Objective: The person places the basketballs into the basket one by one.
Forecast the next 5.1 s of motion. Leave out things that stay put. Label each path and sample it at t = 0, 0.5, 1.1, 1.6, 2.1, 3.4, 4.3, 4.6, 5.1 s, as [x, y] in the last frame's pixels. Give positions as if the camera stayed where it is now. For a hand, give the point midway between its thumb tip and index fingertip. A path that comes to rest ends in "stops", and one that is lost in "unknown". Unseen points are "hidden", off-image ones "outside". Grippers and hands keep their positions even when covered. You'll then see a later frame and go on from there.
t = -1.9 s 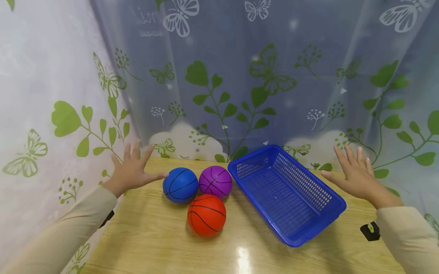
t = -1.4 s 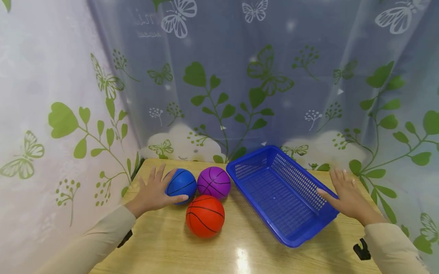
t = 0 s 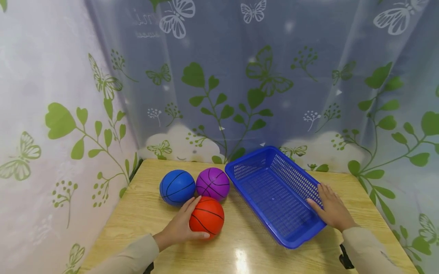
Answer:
red-orange mini basketball: [205, 218] [205, 218] [208, 218] [231, 207] [271, 196] [291, 215] [291, 212] [290, 200] [290, 200]
left hand: [205, 210] [205, 209] [207, 209] [228, 200] [266, 189] [288, 207] [284, 198] [272, 184] [232, 169]

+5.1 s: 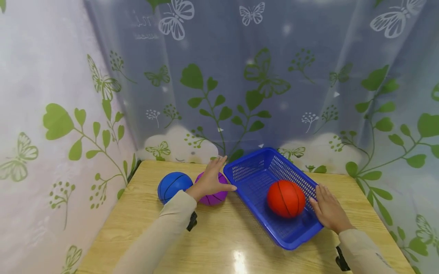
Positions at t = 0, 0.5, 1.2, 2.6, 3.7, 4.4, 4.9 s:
blue mini basketball: [176, 190] [176, 190] [176, 190] [174, 181] [244, 158] [259, 174] [261, 179]
left hand: [231, 170] [193, 171] [177, 181] [173, 174] [239, 154] [257, 169] [260, 176]

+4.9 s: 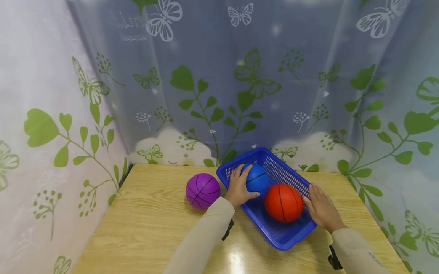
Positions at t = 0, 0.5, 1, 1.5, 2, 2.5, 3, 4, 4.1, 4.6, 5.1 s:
purple mini basketball: [203, 191] [203, 191] [203, 191] [203, 191] [203, 191] [203, 191] [203, 191] [201, 193] [200, 193] [200, 174] [226, 156]
left hand: [253, 177] [250, 178] [249, 180] [248, 175] [234, 168] [210, 171] [200, 182] [199, 185] [198, 186] [197, 169] [220, 151]

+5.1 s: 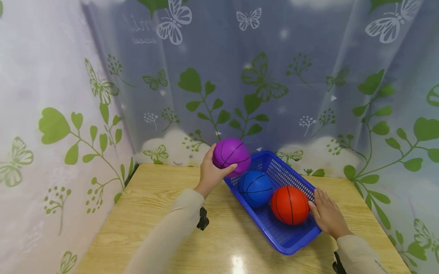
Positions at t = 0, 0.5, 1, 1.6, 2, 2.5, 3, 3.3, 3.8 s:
purple mini basketball: [232, 158] [264, 157] [275, 161] [282, 171] [286, 177] [286, 174] [287, 173] [283, 168] [283, 170]
left hand: [226, 153] [256, 152] [268, 155] [278, 165] [281, 169] [280, 166] [276, 168] [274, 169] [264, 169]

